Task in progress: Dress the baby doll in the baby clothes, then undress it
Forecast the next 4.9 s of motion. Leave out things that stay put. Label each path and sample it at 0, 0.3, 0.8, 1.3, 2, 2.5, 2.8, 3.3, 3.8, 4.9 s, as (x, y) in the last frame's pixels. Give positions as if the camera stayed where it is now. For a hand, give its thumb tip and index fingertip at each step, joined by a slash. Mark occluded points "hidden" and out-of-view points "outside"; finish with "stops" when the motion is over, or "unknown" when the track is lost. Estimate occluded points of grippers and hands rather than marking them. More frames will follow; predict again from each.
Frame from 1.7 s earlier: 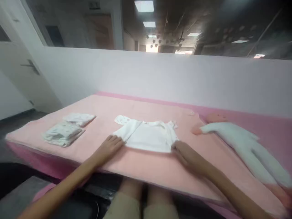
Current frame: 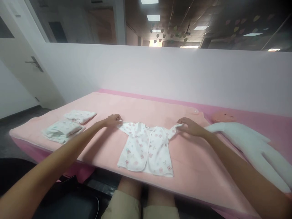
left hand: (123, 123)/(120, 122) (117, 119)/(114, 117) (125, 136)/(127, 130) (127, 159)/(133, 146) (159, 132)/(155, 130) (158, 127)/(159, 126) (161, 133)/(155, 129) (156, 131)/(151, 132) (151, 130)/(151, 128) (174, 148)/(168, 136)
right hand: (179, 126)/(179, 125) (193, 132)/(196, 135) (172, 154)/(170, 140) (161, 177)/(157, 156) (158, 177)/(155, 157) (162, 181)/(153, 166) (166, 178)/(161, 167) (152, 166)/(152, 170) (151, 172)/(148, 163) (190, 141)/(197, 141)

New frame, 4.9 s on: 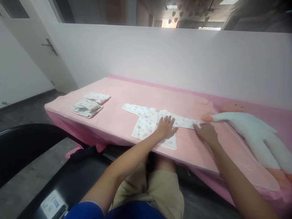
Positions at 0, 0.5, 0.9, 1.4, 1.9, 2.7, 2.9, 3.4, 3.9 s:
left hand: (179, 128)/(174, 119) (179, 128)/(175, 119) (179, 128)/(175, 119) (162, 108)/(167, 112) (157, 110)/(156, 113) (147, 111)/(147, 111) (147, 111)/(147, 111) (148, 112)/(149, 112) (144, 112)/(145, 113)
right hand: (194, 124)/(201, 125) (197, 123)/(201, 128) (199, 109)/(199, 114) (166, 104)/(170, 110) (162, 114)/(162, 112) (162, 119)/(164, 112) (161, 119)/(163, 113) (152, 118)/(152, 110) (146, 117)/(145, 111)

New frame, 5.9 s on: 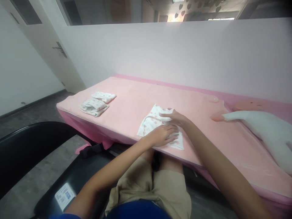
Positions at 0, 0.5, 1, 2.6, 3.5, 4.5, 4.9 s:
white baby shirt with pink print: (161, 125) (161, 125) (162, 126) (164, 127) (153, 124) (152, 123) (162, 126)
left hand: (178, 139)/(179, 134) (172, 120)/(168, 120) (169, 119)/(162, 121) (162, 119)/(161, 114) (153, 110)/(151, 111) (158, 107)/(154, 106) (180, 109)/(176, 111)
right hand: (161, 114)/(166, 110) (167, 109)/(168, 109) (170, 113)/(171, 115) (171, 119)/(178, 123) (154, 114)/(154, 114) (159, 128)/(162, 130) (181, 140)/(185, 141)

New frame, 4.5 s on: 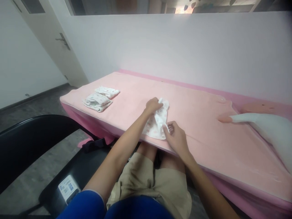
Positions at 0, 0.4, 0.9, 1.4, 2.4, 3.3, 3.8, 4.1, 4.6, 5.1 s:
white baby shirt with pink print: (156, 121) (166, 125) (167, 123) (166, 124) (167, 125) (168, 126) (158, 123) (156, 121) (156, 119) (155, 117)
left hand: (163, 105)/(159, 103) (186, 108)/(182, 109) (176, 115)/(174, 110) (176, 137)/(177, 126) (182, 153)/(188, 144) (172, 117)/(171, 110) (171, 105)/(165, 111) (160, 108)/(157, 108) stops
right hand: (164, 126)/(167, 129) (187, 140)/(190, 141) (182, 143)/(184, 137) (194, 148)/(192, 146) (191, 156)/(187, 150) (175, 117)/(177, 118) unknown

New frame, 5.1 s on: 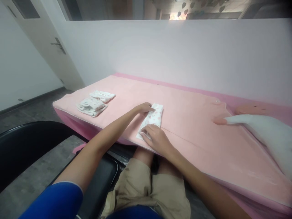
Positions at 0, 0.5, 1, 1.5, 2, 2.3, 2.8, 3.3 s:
white baby shirt with pink print: (151, 122) (151, 123) (152, 124) (153, 122) (151, 125) (150, 130) (148, 133) (151, 133)
left hand: (155, 113)/(151, 111) (156, 115)/(156, 108) (160, 127)/(159, 116) (161, 132)/(159, 121) (156, 125)/(154, 126) (148, 124)/(148, 126) (151, 126)/(144, 121) (154, 127)/(150, 119)
right hand: (142, 134)/(143, 136) (150, 151)/(145, 135) (161, 113)/(164, 116) (155, 109)/(156, 109) (154, 113)/(157, 112) (156, 127)/(156, 126) (154, 145)/(150, 142) (153, 132)/(160, 121)

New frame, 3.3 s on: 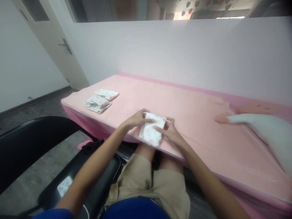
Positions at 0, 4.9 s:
white baby shirt with pink print: (152, 128) (108, 93)
white baby garment with green print: (97, 102) (102, 104)
left hand: (155, 122)/(152, 115) (107, 107)/(98, 103)
right hand: (155, 127)/(161, 118) (163, 171)/(161, 170)

